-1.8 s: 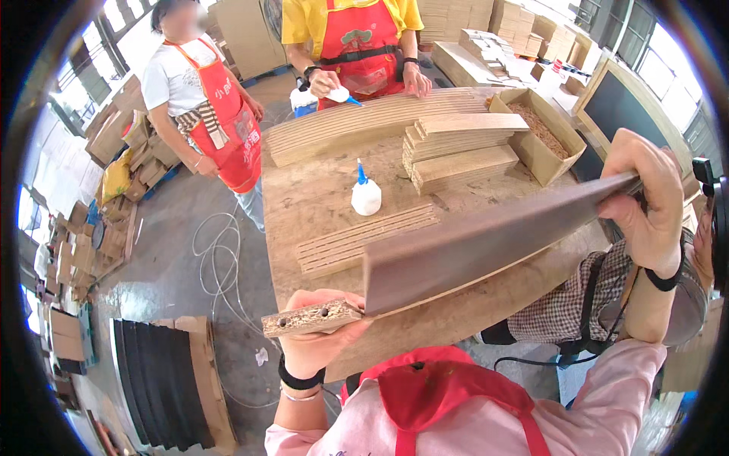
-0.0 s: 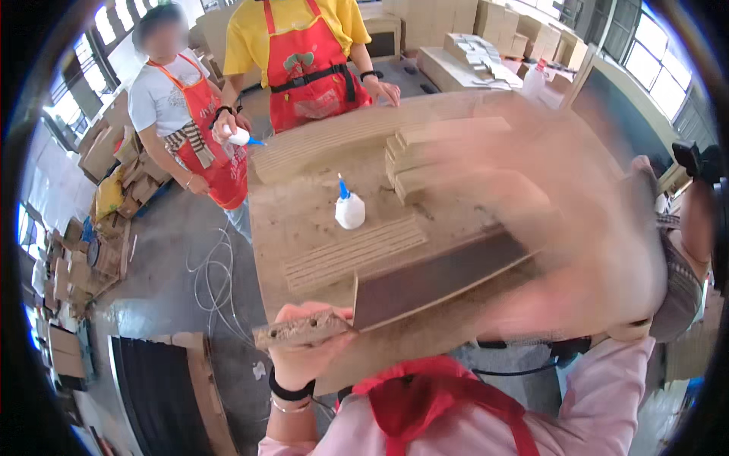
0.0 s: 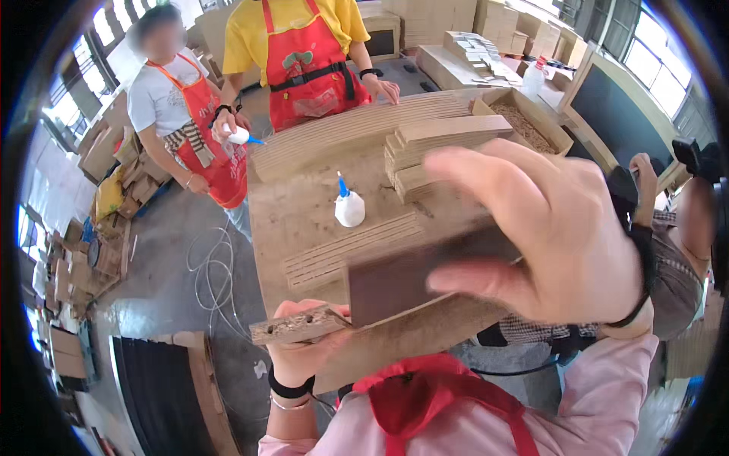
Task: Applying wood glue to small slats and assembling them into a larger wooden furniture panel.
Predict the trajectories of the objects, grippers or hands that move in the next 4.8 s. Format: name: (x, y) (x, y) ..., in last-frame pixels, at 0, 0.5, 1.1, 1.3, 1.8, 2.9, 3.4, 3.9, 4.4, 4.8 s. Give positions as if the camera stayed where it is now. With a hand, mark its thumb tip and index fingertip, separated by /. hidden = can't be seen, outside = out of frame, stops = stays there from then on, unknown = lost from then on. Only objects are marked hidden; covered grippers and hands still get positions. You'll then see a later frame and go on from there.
black panel with wooden frame: (416, 274) (436, 180) (405, 84) (384, 69) (293, 77) (331, 79) (335, 93) (301, 76) (280, 87) (276, 81)
left hand: (349, 332)/(318, 315) (356, 277)/(328, 257) (351, 148)/(330, 134) (345, 120)/(327, 109) (283, 115)/(268, 106) (275, 138)/(283, 132) (283, 154)/(284, 144) (255, 118)/(250, 96) (264, 107)/(255, 100) (263, 103)/(249, 98)
right hand: (483, 297)/(469, 153) (476, 164)/(489, 117) (420, 68)/(425, 47) (400, 58)/(406, 39) (316, 63)/(318, 53) (347, 56)/(373, 38) (348, 66)/(375, 53) (296, 65)/(305, 38) (287, 82)/(288, 67) (284, 73)/(285, 61)

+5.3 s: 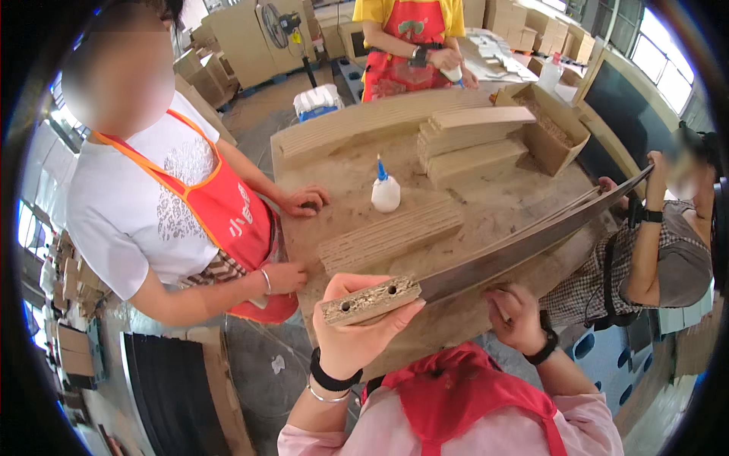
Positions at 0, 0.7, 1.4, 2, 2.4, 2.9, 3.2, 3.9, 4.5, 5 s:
black panel with wooden frame: (513, 253) (533, 250) (505, 264) (519, 245) (527, 232) (503, 256) (503, 256) (503, 256) (503, 256) (509, 266)
long wooden rail with dowels: (530, 227) (530, 227) (530, 227) (530, 227) (530, 227) (530, 227) (530, 227) (502, 176) (490, 193) (506, 197)
left hand: (417, 307)/(379, 287) (377, 321)/(342, 293) (411, 332)/(387, 307) (373, 370)/(386, 355) (377, 373)/(396, 360) (357, 323)/(371, 286) (395, 297)/(396, 267) (368, 267)/(385, 236) (308, 262)/(359, 212) (417, 323)/(357, 262)
right hand: (494, 308)/(492, 296) (459, 322)/(451, 299) (518, 289)/(553, 241) (534, 291)/(562, 273) (571, 281)/(551, 251) (529, 279)/(542, 210) (557, 233)/(559, 182) (581, 171)/(583, 121) (576, 243)/(527, 159) (559, 223)/(530, 134)

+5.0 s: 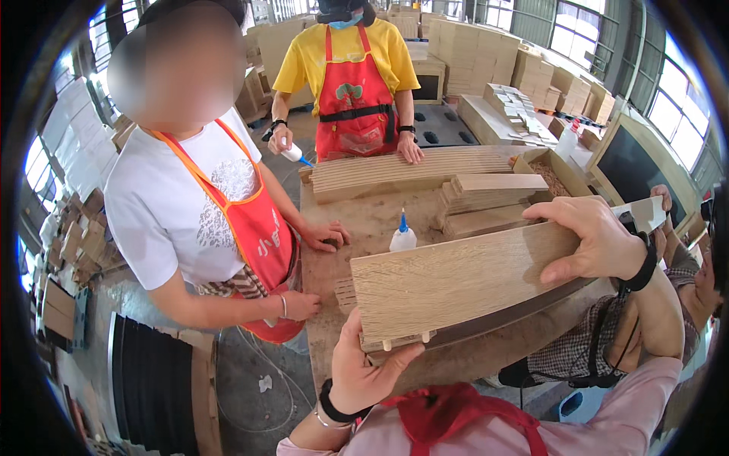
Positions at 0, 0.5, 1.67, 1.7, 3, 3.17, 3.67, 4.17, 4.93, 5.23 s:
black panel with wooden frame: (501, 319) (501, 322) (499, 323) (498, 324) (480, 287) (471, 287) (454, 288) (485, 314) (481, 315) (548, 247)
long wooden rail with dowels: (507, 264) (506, 265) (489, 280) (489, 280) (465, 236) (449, 231) (458, 234) (490, 305) (482, 297) hidden
left hand: (423, 356)/(382, 302) (414, 347)/(384, 318) (417, 341)/(393, 311) (417, 340)/(392, 311) (403, 270)/(383, 243) (388, 269)/(371, 246) (357, 284)/(338, 254) (275, 328)/(280, 334) unknown
right hand: (544, 289)/(533, 217) (538, 296)/(544, 227) (485, 329)/(463, 285) (482, 328)/(460, 287) (439, 252)/(426, 216) (411, 250)/(405, 197) (412, 231)/(444, 200) (438, 222)/(454, 211) (421, 215)/(430, 207) (395, 264)/(432, 194)

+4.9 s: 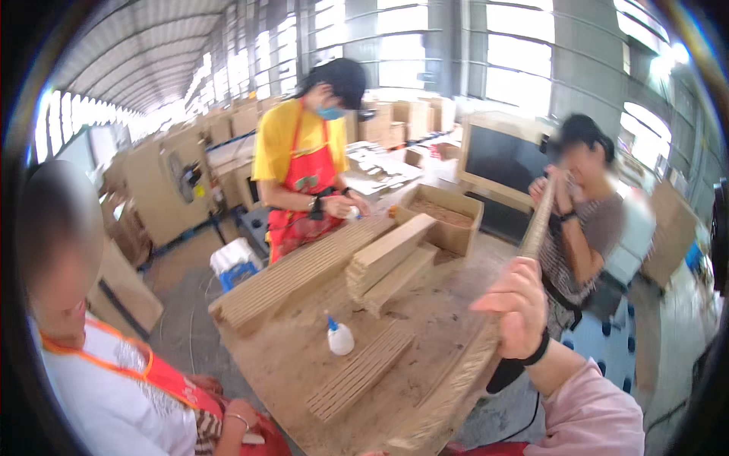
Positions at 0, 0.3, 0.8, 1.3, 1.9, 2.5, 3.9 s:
black panel with wooden frame: (484, 348) (499, 322) stops
long wooden rail with dowels: (490, 336) (504, 347) stops
right hand: (490, 319)/(477, 308) (499, 361)/(509, 303) outside outside (634, 429)/(631, 430) outside (651, 349)/(650, 342)

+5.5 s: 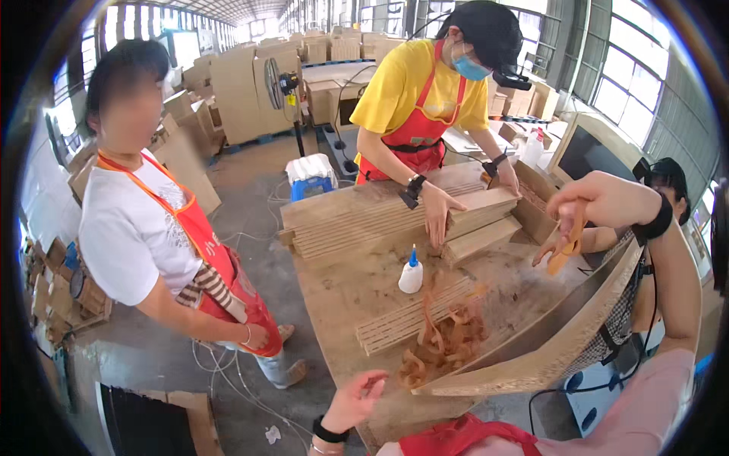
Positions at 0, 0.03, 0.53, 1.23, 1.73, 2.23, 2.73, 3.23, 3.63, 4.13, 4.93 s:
black panel with wooden frame: (552, 325) (552, 325) (552, 325) (552, 325) (505, 349) (493, 355) (510, 331) (535, 342) (500, 349) (447, 385) (484, 372)
long wooden rail with dowels: (581, 336) (581, 336) (581, 336) (581, 336) (584, 312) (623, 281) (559, 312) (525, 381) (504, 394) (534, 379) (477, 432)
single wide orange rubber band: (568, 239) (567, 236) (520, 270) (478, 301) (541, 358) (513, 344) (460, 324) (501, 361) (449, 370) (339, 391) (426, 392)
left hand: (382, 384)/(385, 373) (380, 376)/(384, 366) (418, 313)/(424, 298) (463, 288)/(459, 281) (545, 399)/(530, 390) (500, 381)/(499, 369) (438, 376)/(447, 368) (400, 411)/(416, 407) (388, 416)/(395, 409) (388, 414)/(390, 418) (384, 418)/(386, 423)
right hand: (565, 210)/(555, 207) (571, 213)/(563, 211) (556, 243)/(546, 237) (527, 265)/(519, 235) (555, 341)/(574, 299) (547, 343)/(553, 311) (554, 326)/(553, 283) (539, 385)/(536, 348) (521, 390)/(507, 366) (512, 390)/(491, 393) (493, 413)/(474, 405)

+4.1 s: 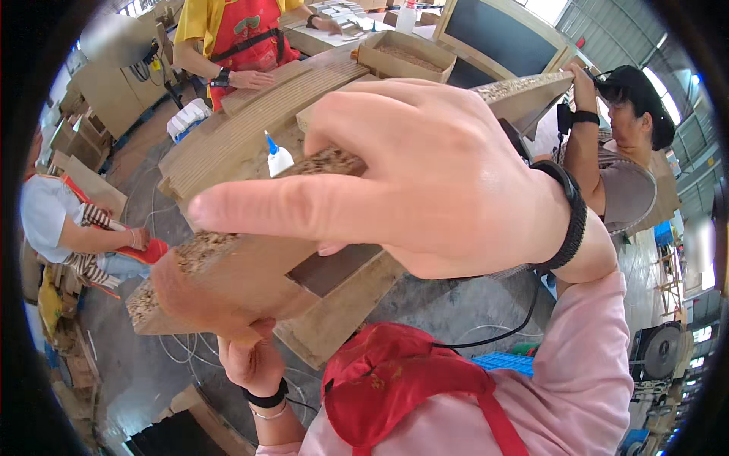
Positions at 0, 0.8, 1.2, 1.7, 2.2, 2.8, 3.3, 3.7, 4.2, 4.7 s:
black panel with wooden frame: (347, 268) (366, 267) (293, 317) (246, 342) (255, 333) (282, 312) (289, 305) (324, 296) (228, 341) (361, 256)
long wooden rail with dowels: (330, 171) (290, 271) (195, 351) (159, 357) (165, 367) (172, 356) (157, 294) (316, 207) (153, 338) (341, 220)
single wide orange rubber band: (194, 306) (285, 276) (230, 319) (188, 342) (232, 327) (295, 318) (295, 310) (272, 309) (251, 307) (235, 305)
left hand: (268, 320)/(263, 324) (268, 326)/(262, 331) (224, 361)/(214, 362) (203, 380)/(198, 379) (221, 362)/(217, 360) (267, 351)/(260, 351) (276, 340)/(274, 335) (285, 336)/(287, 329) (254, 367)/(250, 363) (262, 348)/(255, 335)
right hand: (338, 219)/(246, 214) (331, 270)/(232, 245) (228, 353)/(153, 335) (183, 377)/(121, 339) (178, 371)/(142, 346) (202, 353)/(207, 309) (160, 303)/(173, 247) (321, 268)/(347, 153) (156, 349)/(141, 316) (295, 364)/(288, 364)

